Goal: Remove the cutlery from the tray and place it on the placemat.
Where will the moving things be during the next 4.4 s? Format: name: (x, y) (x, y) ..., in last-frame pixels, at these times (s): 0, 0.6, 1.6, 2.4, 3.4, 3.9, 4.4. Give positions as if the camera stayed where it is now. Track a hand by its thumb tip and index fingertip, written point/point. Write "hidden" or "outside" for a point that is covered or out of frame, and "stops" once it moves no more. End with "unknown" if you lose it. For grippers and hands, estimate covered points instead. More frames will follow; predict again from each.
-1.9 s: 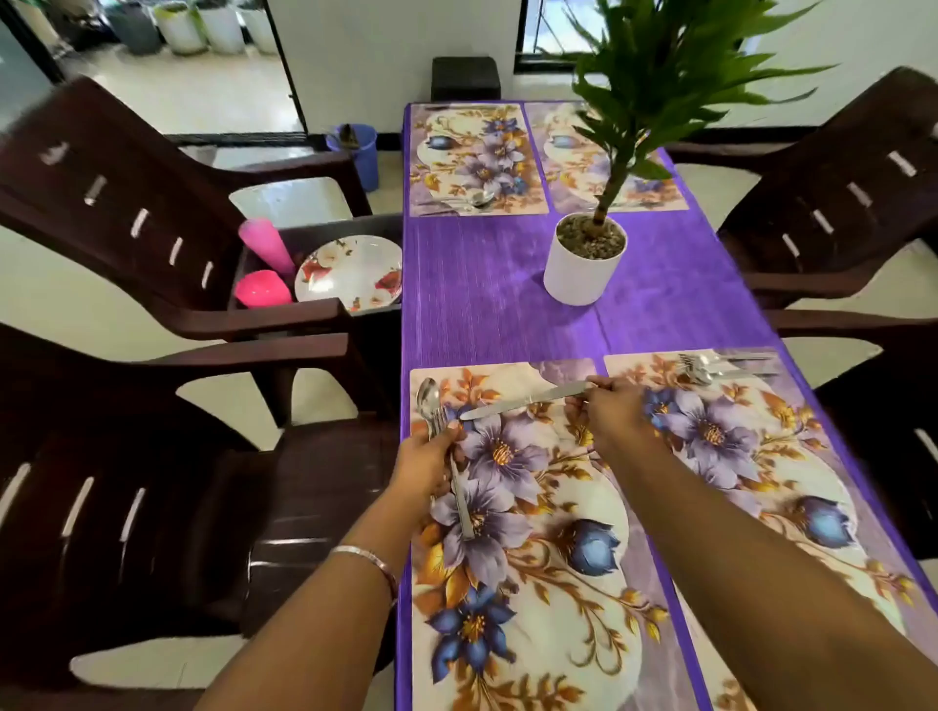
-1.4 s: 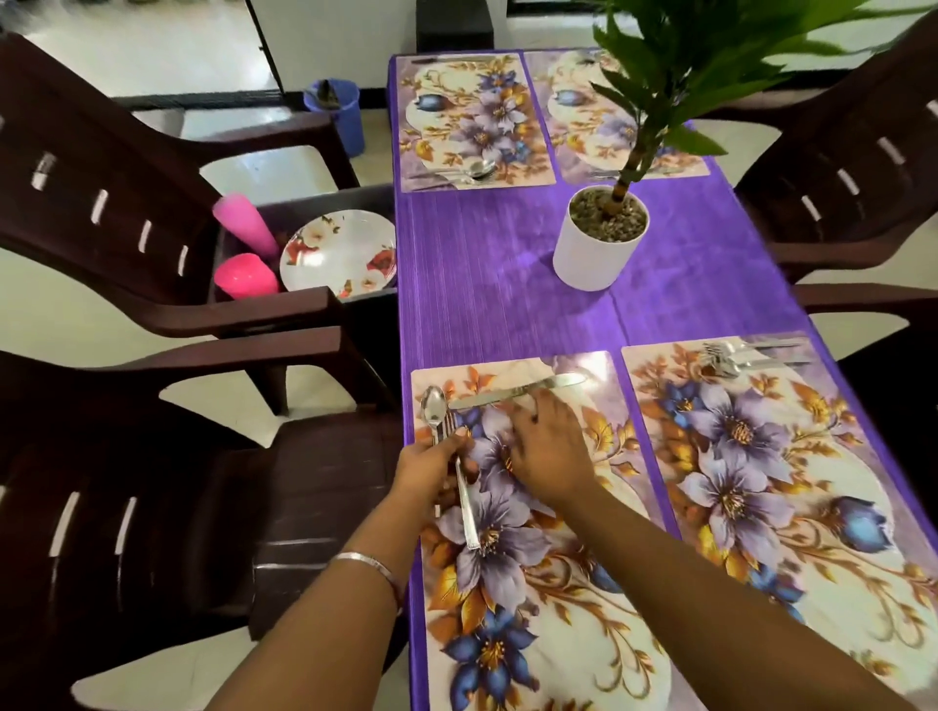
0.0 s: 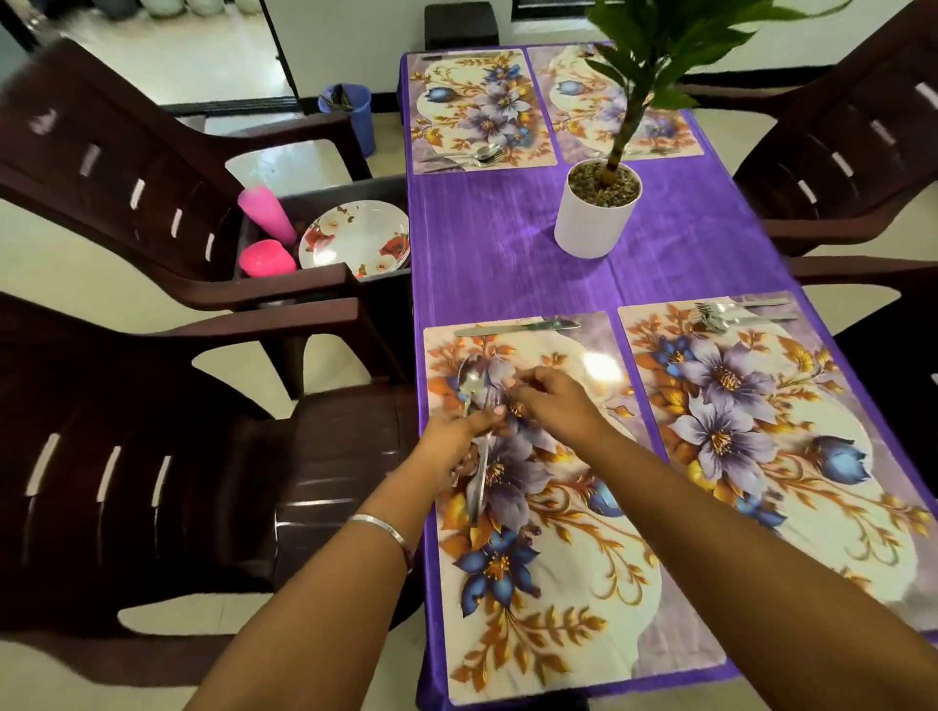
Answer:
steel fork: (482, 457) (588, 636) (584, 636) (564, 651) (582, 663) stops
steel spoon: (467, 402) (506, 610) (494, 617) (481, 625) (556, 636) (579, 634) (547, 642)
left hand: (497, 415)/(494, 420) (528, 660)/(517, 678) (534, 652)/(503, 654) (497, 630)/(497, 627) (538, 660)/(555, 667) (502, 645)/(501, 646) (463, 639)/(461, 644)
right hand: (510, 389)/(510, 384) (669, 633)/(664, 636) (648, 602)/(657, 574) (633, 654)/(606, 630) (621, 632)/(620, 562) (649, 621)/(653, 624) (615, 631)/(616, 626)

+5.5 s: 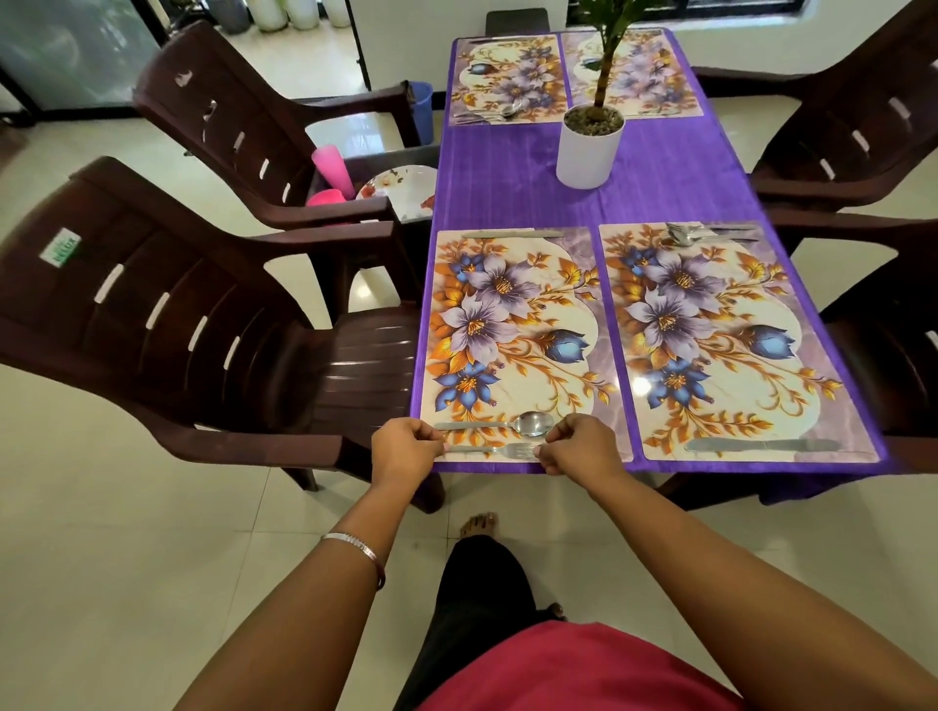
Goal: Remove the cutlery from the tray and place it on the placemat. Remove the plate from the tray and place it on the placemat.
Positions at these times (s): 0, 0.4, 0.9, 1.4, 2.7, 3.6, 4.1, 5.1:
steel spoon: (495, 425) (497, 425) (497, 425) (464, 429) hidden hidden hidden hidden
left hand: (446, 440)/(440, 438) (445, 416)/(440, 403) (439, 416)/(439, 410) (330, 349)/(334, 339) outside outside (256, 27)/(255, 21) (378, 177)/(386, 178)
right hand: (540, 451)/(548, 444) (542, 412)/(550, 405) (543, 412)/(550, 406) (431, 313)/(432, 306) outside (135, 2)/outside (270, 19)/(271, 19) (368, 213)/(371, 223)

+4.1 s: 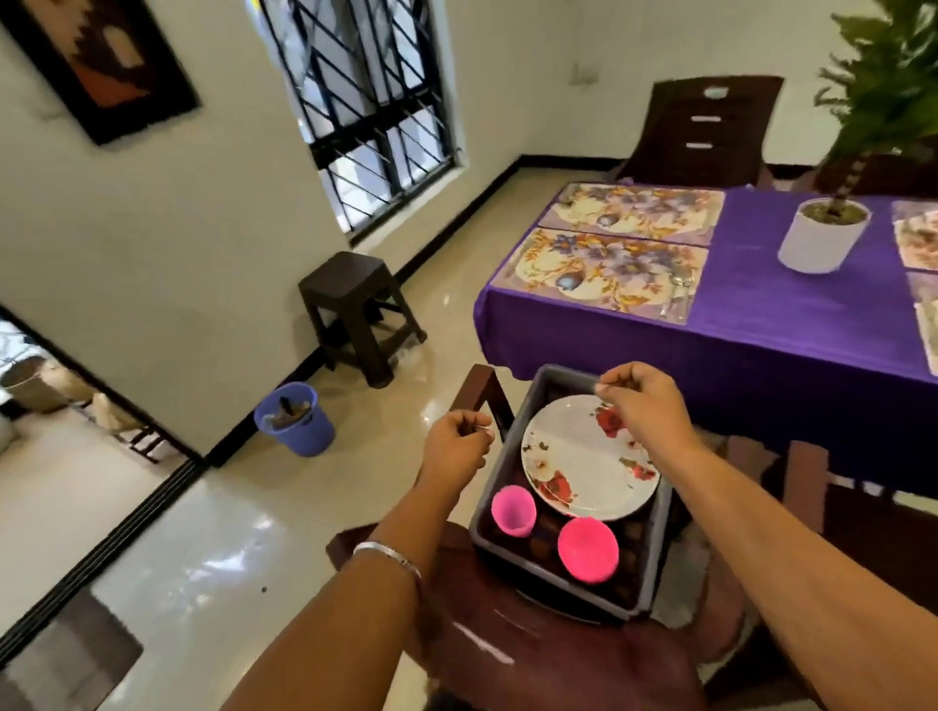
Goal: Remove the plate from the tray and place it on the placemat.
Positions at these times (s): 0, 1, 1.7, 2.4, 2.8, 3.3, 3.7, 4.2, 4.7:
white rose-patterned plate: (591, 456) (586, 456) (590, 446) (373, 293) (196, 230) (278, 224) (441, 187) (561, 228) (602, 259)
white rose-patterned plate: hidden hidden hidden hidden hidden hidden (365, 210) (465, 200) (474, 199)
left hand: (483, 439)/(490, 430) (539, 466)/(526, 463) (537, 452)/(541, 442) (261, 326)/(277, 317) (73, 255)/(131, 263) (145, 207)/(192, 225) (330, 169)/(348, 194) (422, 184)/(424, 214) (429, 189)/(445, 212)
right hand: (598, 387)/(597, 385) (613, 500)/(617, 506) (609, 475)/(623, 473) (378, 366)/(416, 334) (223, 201)/(275, 191) (322, 174)/(337, 179) (481, 153)/(488, 155) (585, 236)/(600, 240) (595, 278)/(614, 286)

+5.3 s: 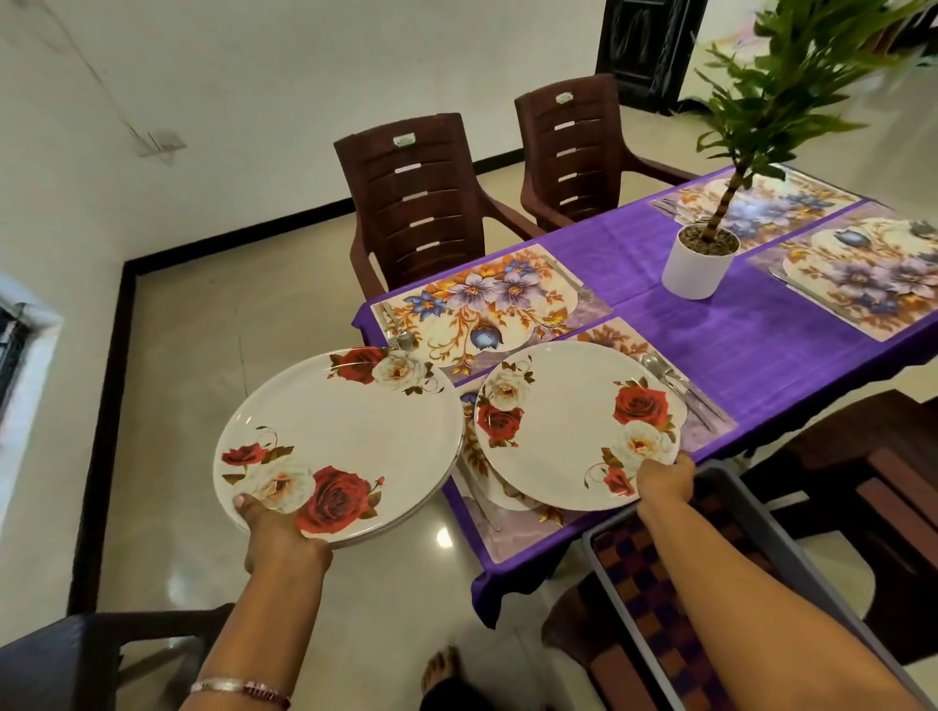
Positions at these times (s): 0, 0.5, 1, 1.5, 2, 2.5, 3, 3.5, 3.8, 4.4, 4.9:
white rose-patterned plate: (577, 425) (568, 423) (570, 421) (570, 421) (570, 421) (570, 421) (570, 421) (570, 421) (570, 421) (552, 418) (557, 425)
white rose-patterned plate: (340, 444) (350, 451) (358, 450) (330, 411) (332, 347) (449, 285) (493, 290) (491, 302) (490, 308) hidden hidden
white rose-patterned plate: hidden hidden hidden hidden hidden (316, 293) (330, 261) (335, 252) (354, 254) (459, 269) (490, 289)
left hand: (234, 484)/(262, 512) (249, 490)/(272, 516) (261, 490)/(279, 520) (222, 426)/(261, 452) (184, 333)/(221, 363) (252, 276)/(265, 305) (267, 250)/(282, 284) (274, 239)/(281, 272) (292, 239)/(300, 271) (397, 239)/(407, 277) (428, 259)/(415, 293)
right hand: (652, 464)/(665, 455) (639, 456)/(665, 455) (603, 430)/(646, 408) (404, 356)/(423, 355) (400, 314)/(414, 314) (504, 292)/(520, 292) (544, 304)/(559, 306) (537, 309)/(560, 318) (532, 320)/(554, 327) (604, 421)/(645, 428) (636, 475)/(670, 490)

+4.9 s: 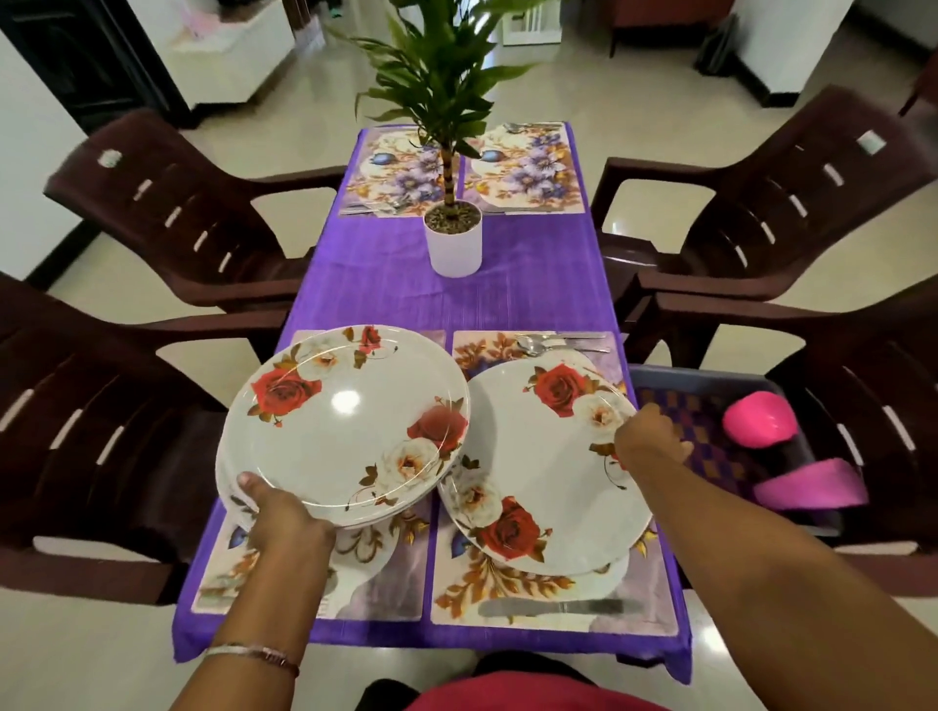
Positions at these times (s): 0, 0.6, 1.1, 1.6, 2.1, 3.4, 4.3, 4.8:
white rose-patterned plate: hidden hidden (350, 427) (339, 444) (340, 448) hidden hidden hidden
white rose-patterned plate: (347, 424) (324, 432) (173, 517) (120, 553) (118, 555) outside outside outside
left hand: (244, 474)/(254, 524) (219, 496)/(250, 517) (37, 640)/(100, 630) outside/(57, 670) outside/(56, 671) unknown
right hand: (631, 434)/(652, 418) (575, 392)/(583, 376) (368, 531)/(365, 498) (390, 520)/(392, 513) (355, 523)/(354, 503) outside outside outside

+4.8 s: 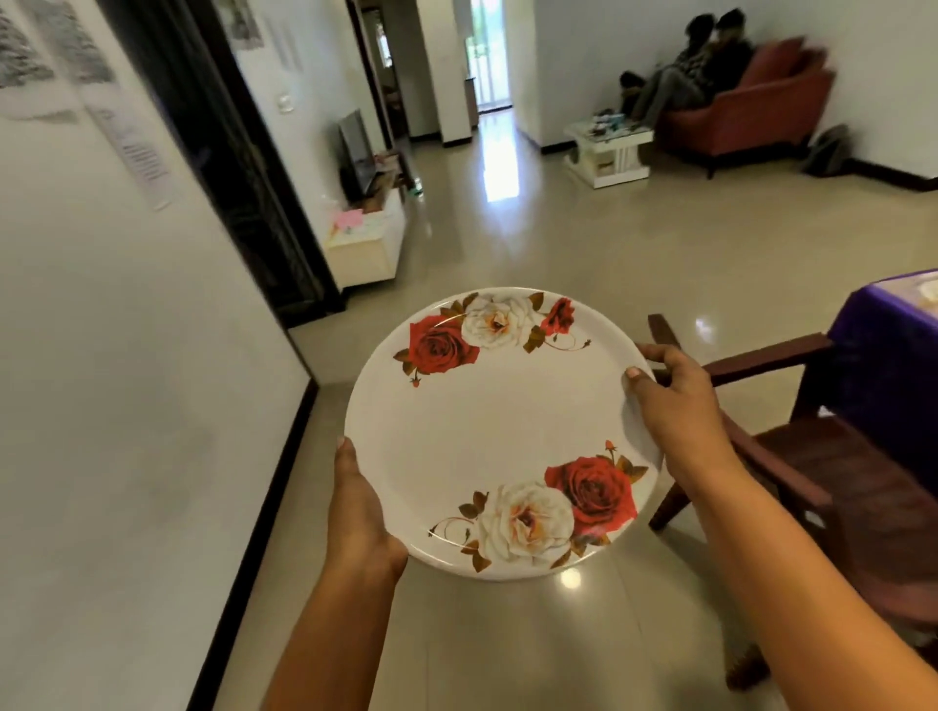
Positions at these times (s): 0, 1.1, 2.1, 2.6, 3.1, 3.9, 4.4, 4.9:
white rose-patterned plate: (503, 432) (658, 213) (886, 193) outside outside outside stops
white rose-patterned plate: hidden hidden (823, 188) outside outside outside outside outside
left hand: (348, 433)/(390, 430) (608, 189)/(615, 207) (850, 151)/(840, 173) outside outside outside outside outside
right hand: (633, 365)/(631, 346) (737, 219)/(741, 221) (913, 203)/(919, 214) outside outside outside outside outside

